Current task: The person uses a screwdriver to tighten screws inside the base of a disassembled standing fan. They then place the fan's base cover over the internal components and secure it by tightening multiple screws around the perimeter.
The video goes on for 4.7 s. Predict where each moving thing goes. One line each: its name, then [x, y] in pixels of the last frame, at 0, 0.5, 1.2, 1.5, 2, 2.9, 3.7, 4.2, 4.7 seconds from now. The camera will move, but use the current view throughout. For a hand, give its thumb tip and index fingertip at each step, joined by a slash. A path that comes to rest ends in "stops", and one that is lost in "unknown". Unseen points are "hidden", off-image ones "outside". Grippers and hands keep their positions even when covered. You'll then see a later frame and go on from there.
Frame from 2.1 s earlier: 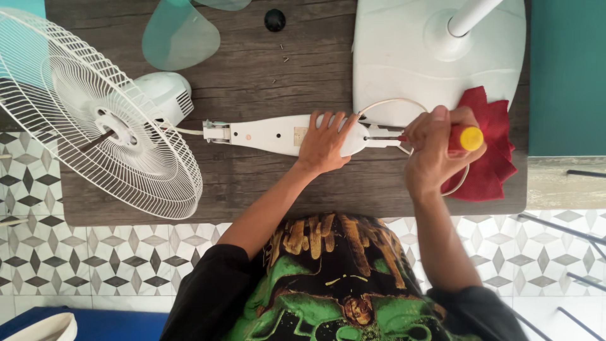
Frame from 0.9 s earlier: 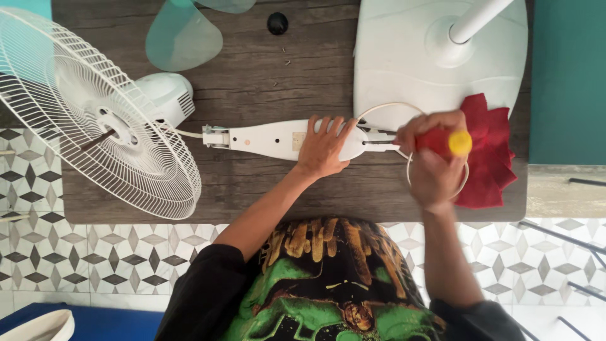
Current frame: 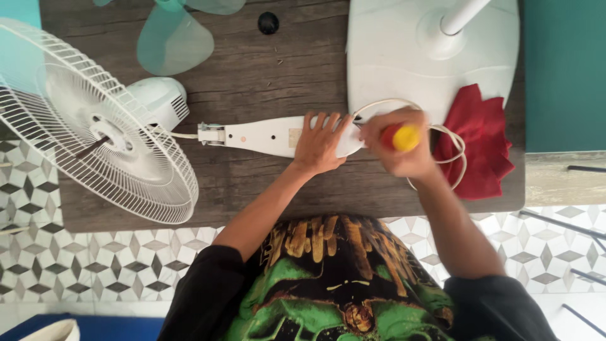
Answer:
red screwdriver with yellow cap: [388, 138] [409, 140] [402, 136] [394, 158] [408, 145] [408, 169] [422, 162] [415, 153] [423, 141]
right hand: [371, 135]/[371, 139] [414, 152]/[420, 120] [382, 142]/[386, 134] [384, 176]/[406, 146] [402, 138]/[445, 138] [414, 202]/[397, 179] [421, 135]/[431, 144] [397, 153]/[425, 144] [398, 161]/[400, 158]

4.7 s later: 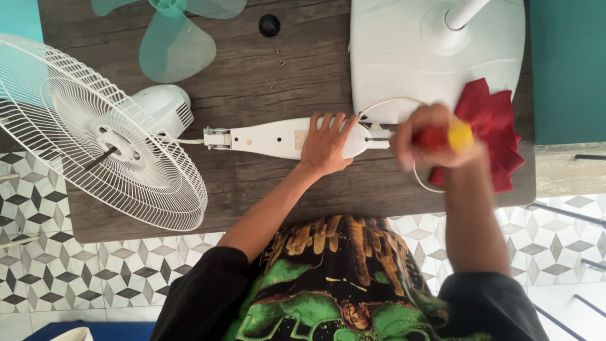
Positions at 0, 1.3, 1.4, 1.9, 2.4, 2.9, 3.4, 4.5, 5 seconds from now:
red screwdriver with yellow cap: [423, 138] [434, 123] [426, 119] [417, 134] [403, 144] [392, 140] [389, 127] [463, 148] [455, 144]
right hand: [399, 160]/[400, 156] [424, 101]/[431, 105] [425, 117]/[430, 106] [414, 150]/[423, 134] [411, 187]/[420, 170] [393, 187]/[399, 176] [380, 156]/[389, 150] [489, 144]/[508, 139] [479, 138]/[496, 132]

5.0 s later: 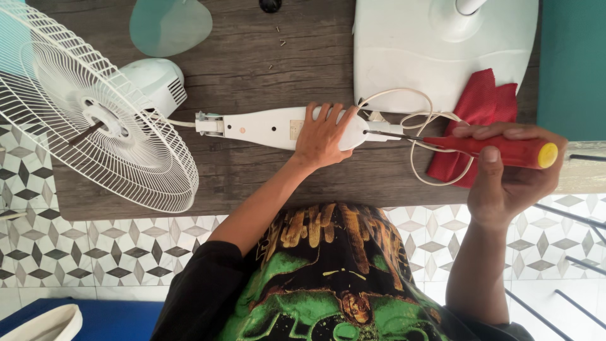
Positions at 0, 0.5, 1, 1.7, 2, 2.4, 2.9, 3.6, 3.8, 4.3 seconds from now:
red screwdriver with yellow cap: [464, 145] [448, 144] [429, 119] [424, 151] [388, 135] [440, 66] [357, 44] [352, 55] [367, 61] [392, 90]
left hand: [349, 151]/[354, 106] [350, 150]/[355, 107] [350, 150]/[351, 106] [353, 152]/[356, 108] [351, 152]/[355, 107] [358, 135]/[349, 96] [304, 110]/[292, 103] [301, 112]/[289, 102] [298, 105]/[276, 92] [283, 100]/[283, 91]
right hand: [491, 140]/[509, 135] [459, 151]/[474, 137] [429, 114]/[439, 96] [414, 188]/[421, 182] [357, 122]/[374, 130] [455, 63]/[465, 36] [373, 39]/[384, 31] [374, 47]/[381, 42] [400, 48]/[402, 52] [440, 77]/[436, 77]

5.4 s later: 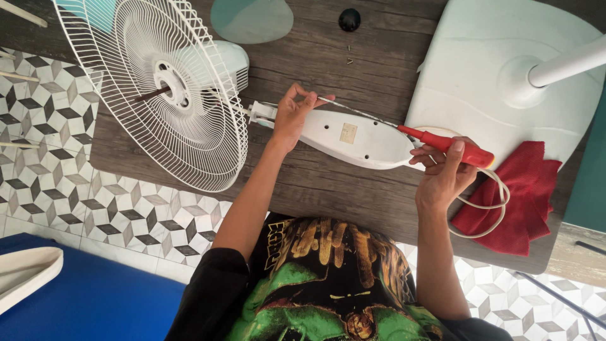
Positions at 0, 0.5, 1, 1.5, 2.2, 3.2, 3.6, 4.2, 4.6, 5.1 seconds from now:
red screwdriver with yellow cap: [417, 134] [417, 140] [413, 148] [492, 164] [488, 167] [433, 144] [424, 156] [448, 158] [467, 155] [449, 156]
small metal screw: [313, 97] [316, 103] [320, 104] [367, 138] [380, 128] hidden hidden hidden hidden hidden
left hand: [314, 92]/[310, 99] [319, 102]/[314, 100] [324, 104]/[321, 99] [348, 172]/[359, 112] [355, 167]/[364, 120] [356, 164]/[364, 123] [364, 169]/[376, 127] [371, 162]/[382, 128] [375, 164]/[380, 127] [373, 167]/[379, 126]
right hand: [461, 143]/[445, 140] [453, 153]/[459, 143] [441, 167]/[445, 155] [552, 171]/[548, 167] [497, 171]/[530, 161] [409, 152]/[416, 150] [398, 133]/[408, 141] [426, 149]/[443, 139] [453, 176]/[491, 159] [447, 164]/[473, 154]

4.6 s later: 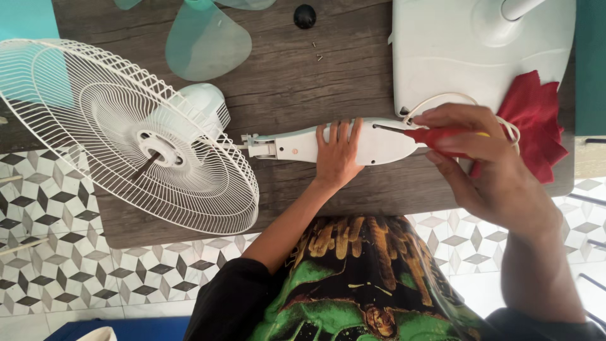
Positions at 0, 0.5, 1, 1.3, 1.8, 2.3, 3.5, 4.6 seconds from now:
red screwdriver with yellow cap: [431, 136] [420, 137] [434, 136] [408, 142] [458, 121] [423, 126] [435, 151] [408, 160]
left hand: [367, 156]/[358, 120] [366, 159]/[358, 119] [370, 165]/[359, 118] [354, 175]/[359, 120] [354, 167]/[361, 126] [356, 167]/[363, 131] [356, 165]/[362, 128] [354, 170]/[359, 130]
right hand: [427, 158]/[452, 137] [422, 145]/[442, 129] [421, 173]/[414, 157] [379, 162]/[416, 160] [445, 101]/[453, 118] [395, 128]/[420, 140] [404, 170]/[426, 148] [387, 183]/[417, 174]

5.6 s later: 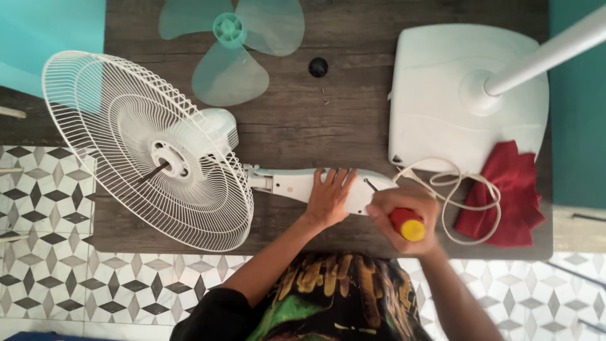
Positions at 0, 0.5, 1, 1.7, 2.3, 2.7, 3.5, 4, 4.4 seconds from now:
red screwdriver with yellow cap: [395, 211] [401, 215] [417, 190] [405, 213] [419, 205] [405, 201] [410, 218] [398, 197] [409, 202]
right hand: [372, 211]/[379, 219] [391, 256]/[413, 240] [396, 194]/[415, 203] [382, 232]/[402, 233] [429, 196]/[426, 217] [397, 236]/[421, 216] [398, 255]/[421, 246] [374, 183]/[390, 204] [391, 230]/[416, 224]

